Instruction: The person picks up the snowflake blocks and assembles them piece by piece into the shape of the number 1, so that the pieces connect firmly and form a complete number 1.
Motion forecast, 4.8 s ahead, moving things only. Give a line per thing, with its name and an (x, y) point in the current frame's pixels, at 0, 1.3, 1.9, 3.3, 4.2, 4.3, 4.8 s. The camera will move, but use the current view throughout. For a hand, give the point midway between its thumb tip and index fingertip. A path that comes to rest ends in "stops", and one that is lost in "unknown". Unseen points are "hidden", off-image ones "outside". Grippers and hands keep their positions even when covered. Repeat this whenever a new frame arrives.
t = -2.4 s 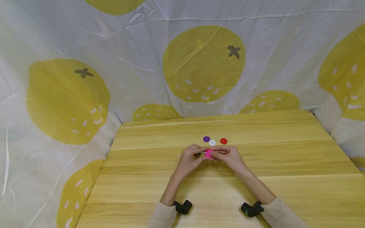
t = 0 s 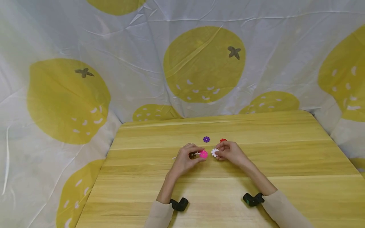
white snowflake block: (215, 153) (212, 154) (211, 154) (210, 153) (203, 151) stops
right hand: (212, 151) (210, 154) (209, 154) (210, 152) (207, 145) (208, 143) (206, 138)

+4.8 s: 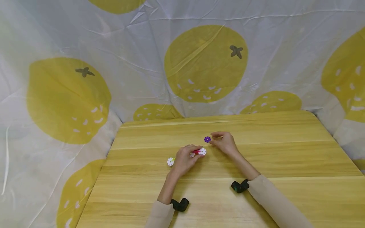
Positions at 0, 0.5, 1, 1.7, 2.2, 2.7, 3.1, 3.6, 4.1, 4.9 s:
purple snowflake block: (208, 139) (207, 139) (208, 145) (210, 151) (211, 151) (210, 151) (210, 149) (210, 151) stops
right hand: (207, 138) (204, 140) (206, 145) (207, 151) (208, 151) (208, 151) (207, 149) (208, 150) stops

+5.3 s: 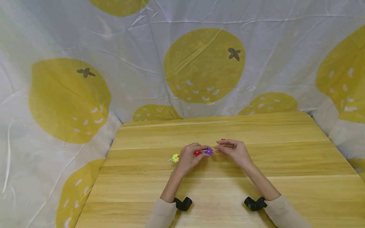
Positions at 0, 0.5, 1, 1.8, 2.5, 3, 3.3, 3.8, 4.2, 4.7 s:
red snowflake block: (223, 139) (223, 139) (223, 139) (224, 145) (215, 150) (215, 150) (214, 150) (215, 151) (215, 151) (214, 144)
right hand: (214, 145) (226, 143) (223, 143) (220, 146) (211, 150) (211, 151) (210, 151) (210, 152) (210, 151) (214, 147)

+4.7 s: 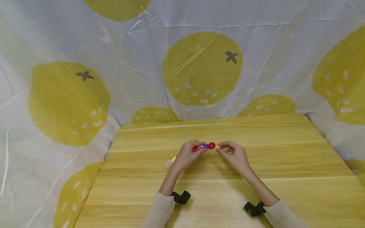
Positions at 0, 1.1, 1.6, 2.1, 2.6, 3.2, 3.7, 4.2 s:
multicolored snowflake block chain: (193, 150) (202, 151) (205, 150) (209, 147) (212, 146) (214, 147) stops
white snowflake block: (201, 147) (201, 138) (203, 136) (208, 134) (211, 132) (212, 135) stops
purple snowflake block: (206, 146) (203, 133) (203, 131) (208, 129) (211, 128) (212, 131) stops
red snowflake block: (212, 146) (204, 129) (203, 127) (208, 124) (211, 124) (211, 127) stops
left hand: (203, 148) (200, 135) (200, 135) (203, 138) (207, 142) (209, 146) stops
right hand: (213, 149) (200, 149) (202, 147) (206, 145) (209, 144) (208, 145) stops

